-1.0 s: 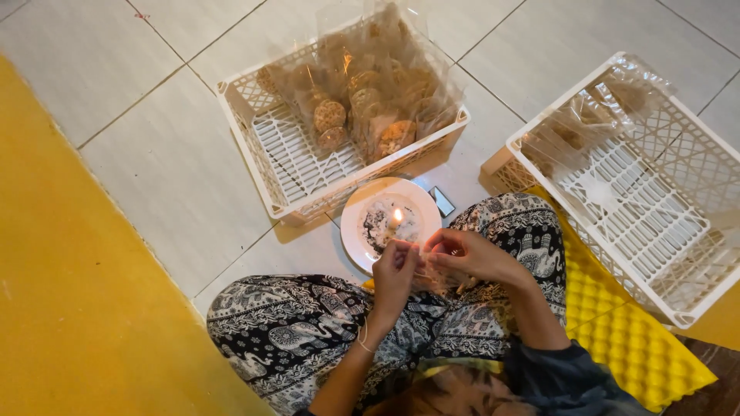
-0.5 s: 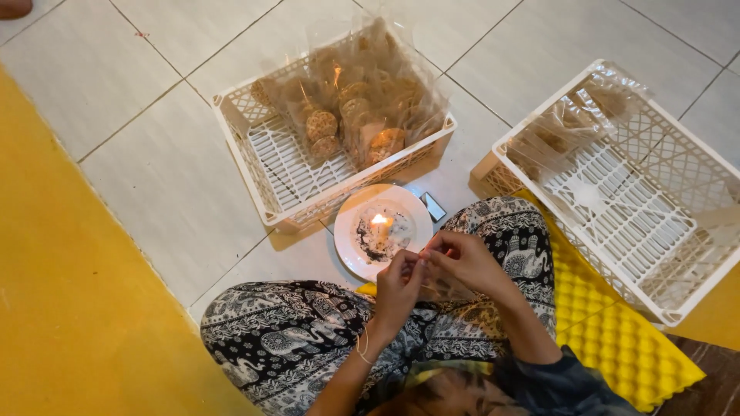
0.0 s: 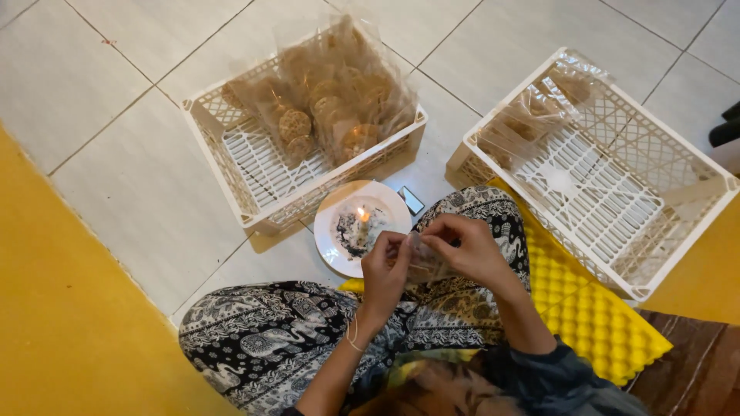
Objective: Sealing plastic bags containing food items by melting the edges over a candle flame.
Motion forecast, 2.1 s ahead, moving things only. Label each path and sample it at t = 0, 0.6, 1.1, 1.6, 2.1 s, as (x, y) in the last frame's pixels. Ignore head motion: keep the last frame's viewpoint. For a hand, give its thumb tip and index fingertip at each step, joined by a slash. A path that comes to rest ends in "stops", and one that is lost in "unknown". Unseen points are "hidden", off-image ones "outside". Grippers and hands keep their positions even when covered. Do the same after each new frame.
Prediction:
clear plastic bag of round crackers: (428, 266) (454, 268) (501, 264) (528, 258) (546, 207)
left hand: (410, 238)/(416, 247) (436, 239)/(441, 247) (487, 240)/(488, 243) (526, 247)/(525, 230) (534, 219)/(519, 202)
right hand: (424, 237)/(419, 233) (453, 243)/(447, 208) (507, 242)/(503, 224) (523, 259)/(505, 238) (572, 216)/(556, 202)

